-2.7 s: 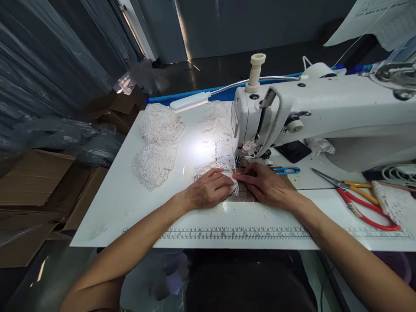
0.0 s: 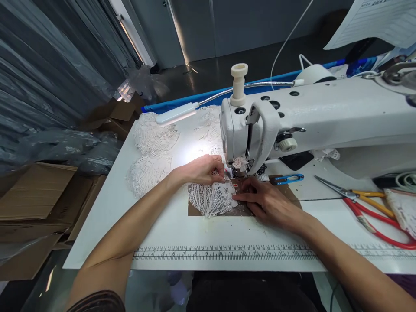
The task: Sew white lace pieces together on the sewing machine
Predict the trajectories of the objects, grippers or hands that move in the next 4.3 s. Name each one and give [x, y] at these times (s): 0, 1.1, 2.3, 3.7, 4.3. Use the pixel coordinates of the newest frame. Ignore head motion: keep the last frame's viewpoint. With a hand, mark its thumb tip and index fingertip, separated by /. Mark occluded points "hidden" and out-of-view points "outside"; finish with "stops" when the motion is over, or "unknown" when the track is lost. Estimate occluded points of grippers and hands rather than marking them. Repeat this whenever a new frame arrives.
white lace piece: [214, 197] [217, 193] [218, 192] [219, 185] [216, 184]
left hand: [226, 182]/[225, 177] [231, 202]/[233, 187] [229, 199]/[232, 187] [230, 189]/[234, 180] [230, 190]/[234, 181]
right hand: [248, 201]/[232, 201] [247, 202]/[233, 201] [246, 202]/[233, 200] [247, 197]/[232, 190] [248, 198]/[232, 190]

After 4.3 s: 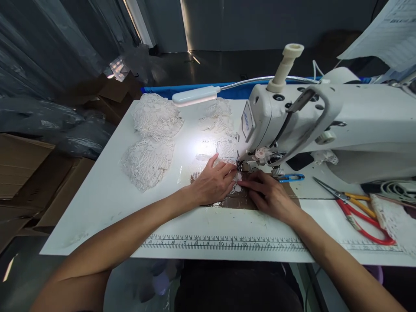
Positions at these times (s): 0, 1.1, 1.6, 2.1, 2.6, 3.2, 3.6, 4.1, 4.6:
white lace piece: [221, 176] [221, 168] [221, 162] [220, 160] [218, 156] [218, 157] [218, 158] [220, 157] [221, 161]
left hand: [236, 183]/[239, 174] [238, 177]/[239, 168] [230, 188]/[236, 188] [232, 178]/[241, 181] [236, 172]/[235, 159] [234, 170]/[233, 156] [234, 171]/[234, 156] [232, 172]/[233, 174] [235, 178]/[238, 178]
right hand: [252, 192]/[237, 183] [250, 186]/[238, 175] [285, 180]/[276, 170] [281, 186]/[279, 183] [251, 173]/[252, 177] [240, 169]/[244, 171] [252, 183]/[252, 182] [253, 192]/[245, 184] [248, 193]/[238, 185]

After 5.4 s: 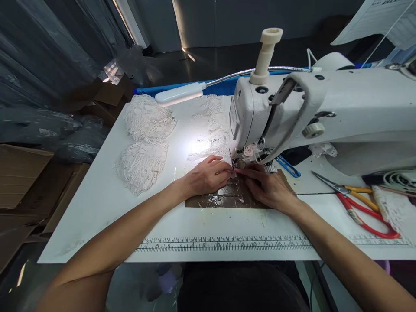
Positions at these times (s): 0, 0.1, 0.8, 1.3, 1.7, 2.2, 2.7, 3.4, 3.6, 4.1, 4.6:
left hand: [229, 177]/[230, 179] [228, 176]/[230, 178] [230, 178]/[232, 178] [231, 179]/[231, 179] [230, 179]/[233, 180] [230, 179]/[232, 180] [229, 179]/[231, 179] [229, 181]/[231, 181] [227, 182]/[231, 181] [225, 182]/[231, 177] [227, 183]/[231, 170]
right hand: [249, 178]/[237, 171] [250, 180]/[236, 173] [245, 187]/[233, 181] [245, 186]/[233, 181] [248, 181]/[234, 174] [247, 181]/[235, 176] [250, 181]/[237, 172] [246, 185]/[233, 177] [245, 186]/[233, 177] [244, 183]/[234, 173] [247, 179]/[239, 171]

